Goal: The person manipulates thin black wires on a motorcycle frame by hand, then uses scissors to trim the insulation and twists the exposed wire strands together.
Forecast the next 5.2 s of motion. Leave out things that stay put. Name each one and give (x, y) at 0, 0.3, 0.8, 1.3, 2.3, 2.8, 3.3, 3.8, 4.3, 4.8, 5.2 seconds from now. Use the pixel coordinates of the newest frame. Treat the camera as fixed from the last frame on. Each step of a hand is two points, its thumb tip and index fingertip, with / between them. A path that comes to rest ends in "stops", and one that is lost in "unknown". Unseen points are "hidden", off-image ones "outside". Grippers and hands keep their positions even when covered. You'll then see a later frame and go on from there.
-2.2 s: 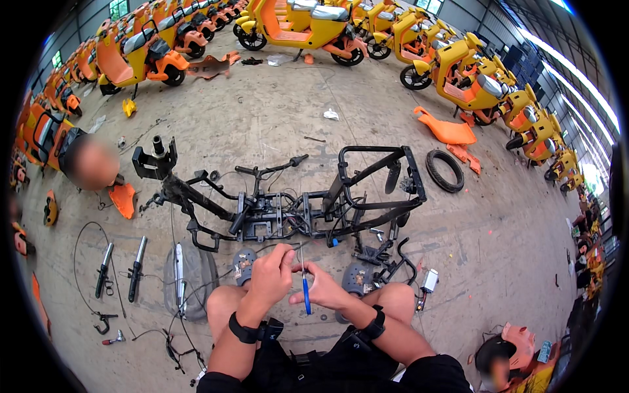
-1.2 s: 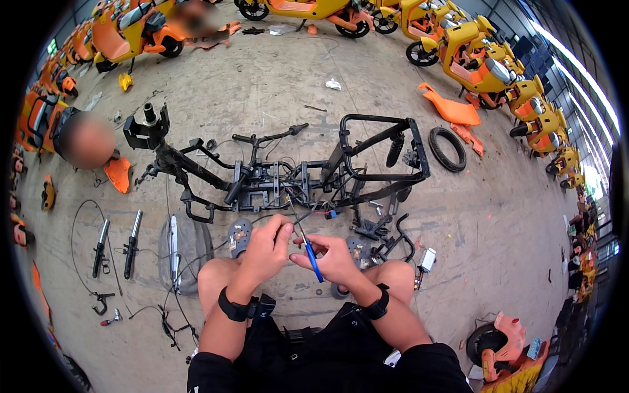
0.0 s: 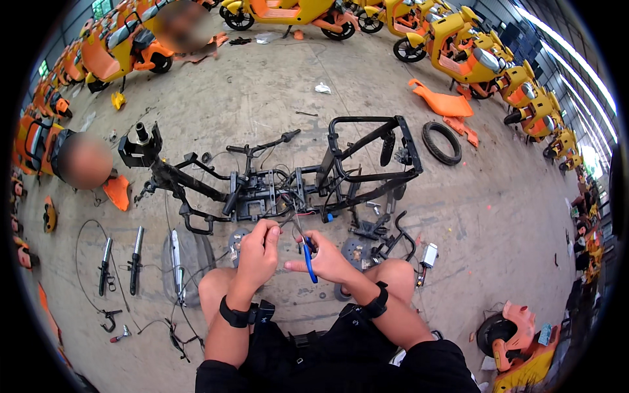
thin black wire: (282, 224) (288, 226) (286, 228) (281, 226) (285, 229) (284, 229) (285, 231) (284, 229) (292, 236) stops
left hand: (276, 228)/(278, 231) (283, 231)/(285, 232) (284, 233)/(284, 234) (279, 231)/(279, 230) (280, 232)/(282, 244) (278, 231)/(280, 243) (279, 230)/(278, 246) (279, 231)/(283, 243) (290, 239)/(296, 249) (287, 238)/(289, 251) (285, 239)/(289, 253)
right hand: (288, 265)/(299, 240) (288, 261)/(293, 242) (294, 256)/(307, 253) (287, 263)/(299, 247) (292, 262)/(300, 252) (289, 261)/(300, 241) (291, 261)/(297, 248) (293, 261)/(302, 247) (290, 267)/(296, 247) (290, 264)/(301, 251) (297, 261)/(306, 254)

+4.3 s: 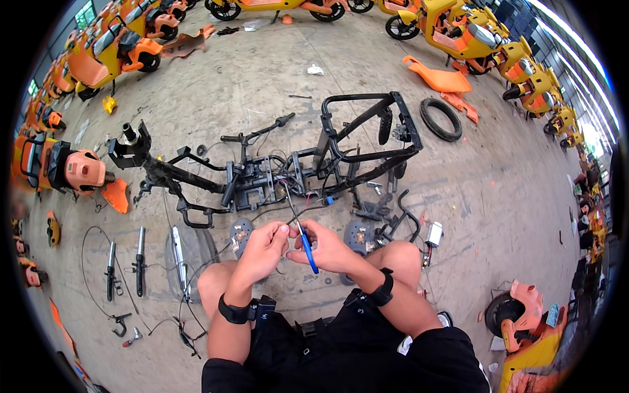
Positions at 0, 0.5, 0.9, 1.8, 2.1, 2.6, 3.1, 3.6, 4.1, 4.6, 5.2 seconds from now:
thin black wire: (289, 223) (286, 222) (285, 224) (275, 213) (280, 216) (287, 225) (286, 225) (271, 214) (275, 209) (284, 213) (289, 218)
left hand: (287, 226)/(294, 237) (283, 226)/(287, 239) (282, 227)/(287, 241) (273, 218)/(276, 225) (277, 220)/(280, 228) (285, 230)/(286, 241) (285, 230)/(287, 241) (276, 219)/(279, 222) (274, 218)/(275, 216) (284, 218)/(283, 218) (287, 224)/(286, 222)
right hand: (289, 256)/(294, 234) (289, 253)/(299, 238) (296, 249)/(305, 241) (288, 254)/(296, 235) (289, 260)/(290, 241) (292, 253)/(306, 244) (299, 247)/(313, 242) (296, 254)/(310, 226) (299, 249)/(302, 228) (299, 253)/(304, 227) (306, 244)/(313, 225)

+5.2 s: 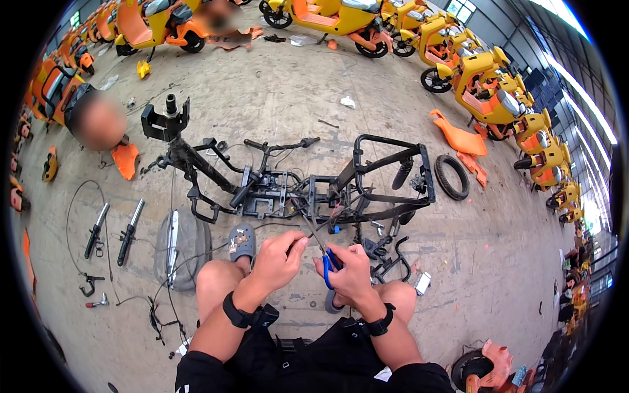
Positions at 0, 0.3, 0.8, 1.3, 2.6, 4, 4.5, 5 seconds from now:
blue-handled scissors: (324, 252) (323, 254) (320, 251) (340, 238) (334, 228) (326, 244) stops
thin black wire: (309, 236) (310, 237) (295, 226) (331, 242) (319, 226) (286, 213) (293, 219) (297, 223)
left hand: (306, 240)/(304, 239) (307, 242)/(306, 239) (297, 231)/(293, 232) (352, 281)/(344, 254) (327, 241)/(327, 230) (285, 216)/(288, 219) (292, 223)/(294, 224) (295, 227)/(295, 226)
right hand: (316, 264)/(326, 248) (319, 262)/(329, 254) (307, 269)/(310, 254) (348, 243)/(318, 235) (325, 234)/(322, 221) (326, 270)/(326, 240) (321, 272)/(322, 244) (320, 268)/(324, 241)

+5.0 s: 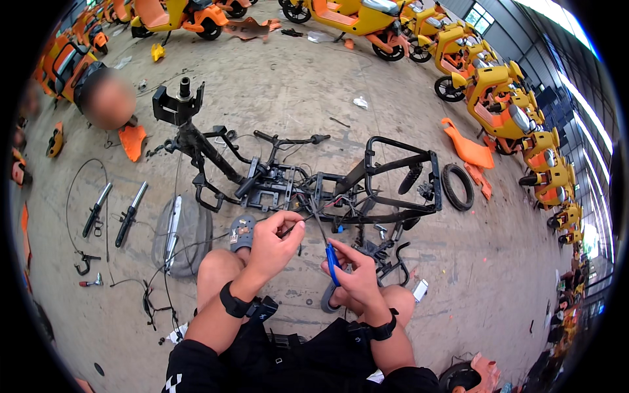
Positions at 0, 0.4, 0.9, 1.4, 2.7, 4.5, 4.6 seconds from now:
blue-handled scissors: (327, 246) (327, 244) (322, 247) (317, 249) (317, 231) (333, 238) (334, 238)
thin black wire: (304, 219) (305, 220) (305, 220) (305, 223) (305, 232) (314, 224) (314, 224)
left hand: (302, 223)/(302, 222) (303, 225)/(303, 224) (304, 224)/(302, 222) (304, 226)/(301, 228) (330, 278)/(326, 239) (313, 232)/(314, 230) (313, 233)/(315, 230)
right hand: (323, 266)/(329, 240) (321, 267)/(330, 241) (318, 268)/(327, 243) (311, 268)/(320, 246) (313, 250)/(315, 227) (310, 264)/(339, 235) (310, 263)/(339, 235)

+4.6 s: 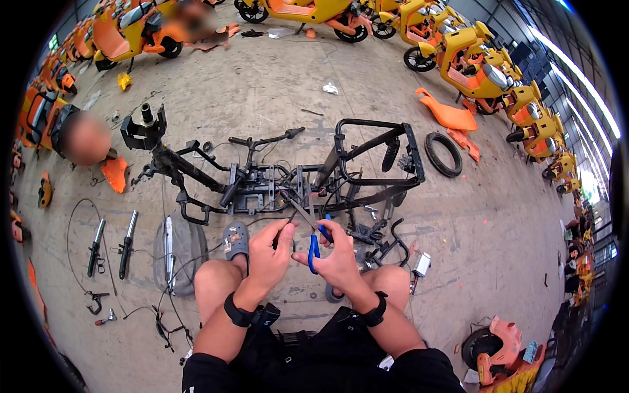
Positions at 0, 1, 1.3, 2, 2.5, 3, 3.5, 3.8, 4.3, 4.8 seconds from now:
blue-handled scissors: (314, 230) (309, 237) (307, 236) (311, 241) (309, 239) (313, 239) (309, 245) (309, 243) (314, 240) (333, 221)
thin black wire: (291, 219) (301, 233) (289, 224) (299, 232) (293, 223) (300, 230) (297, 229) (295, 228) (274, 213) (307, 232)
left hand: (291, 228)/(293, 225) (303, 238)/(301, 240) (294, 230)/(293, 230) (301, 239)/(299, 239) (293, 232)/(295, 229) (299, 238)/(300, 236) (294, 236)/(295, 234) (293, 234)/(293, 233) (280, 217)/(280, 227) (337, 265)/(323, 240)
right hand: (295, 259)/(320, 225) (307, 250)/(317, 237) (298, 258)/(316, 232) (302, 256)/(317, 241) (299, 261)/(315, 237) (301, 262)/(315, 236) (306, 256)/(316, 246) (306, 254)/(315, 244) (309, 251)/(297, 245) (345, 221)/(308, 223)

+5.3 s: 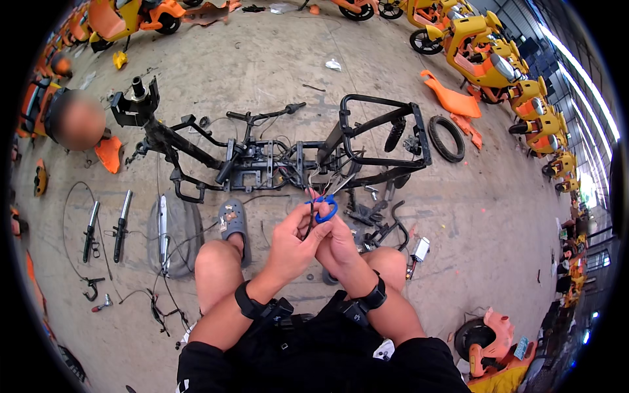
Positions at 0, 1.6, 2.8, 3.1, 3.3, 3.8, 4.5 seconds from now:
blue-handled scissors: (323, 197) (322, 196) (304, 193) (305, 194) (305, 193) (297, 193) (323, 203)
thin black wire: (313, 208) (289, 202) (268, 207) (267, 207) (266, 207) (266, 207) (290, 202)
left hand: (329, 226)/(324, 204) (303, 211)/(303, 207) (292, 216)/(300, 208) (288, 216)/(301, 210) (289, 218)/(301, 210) (304, 228)/(298, 199) (286, 209)/(289, 205)
right hand: (325, 204)/(309, 192) (311, 211)/(315, 192) (348, 216)/(348, 219) (340, 212)/(346, 226) (338, 199)/(330, 209) (304, 221)/(308, 201) (312, 224)/(312, 212)

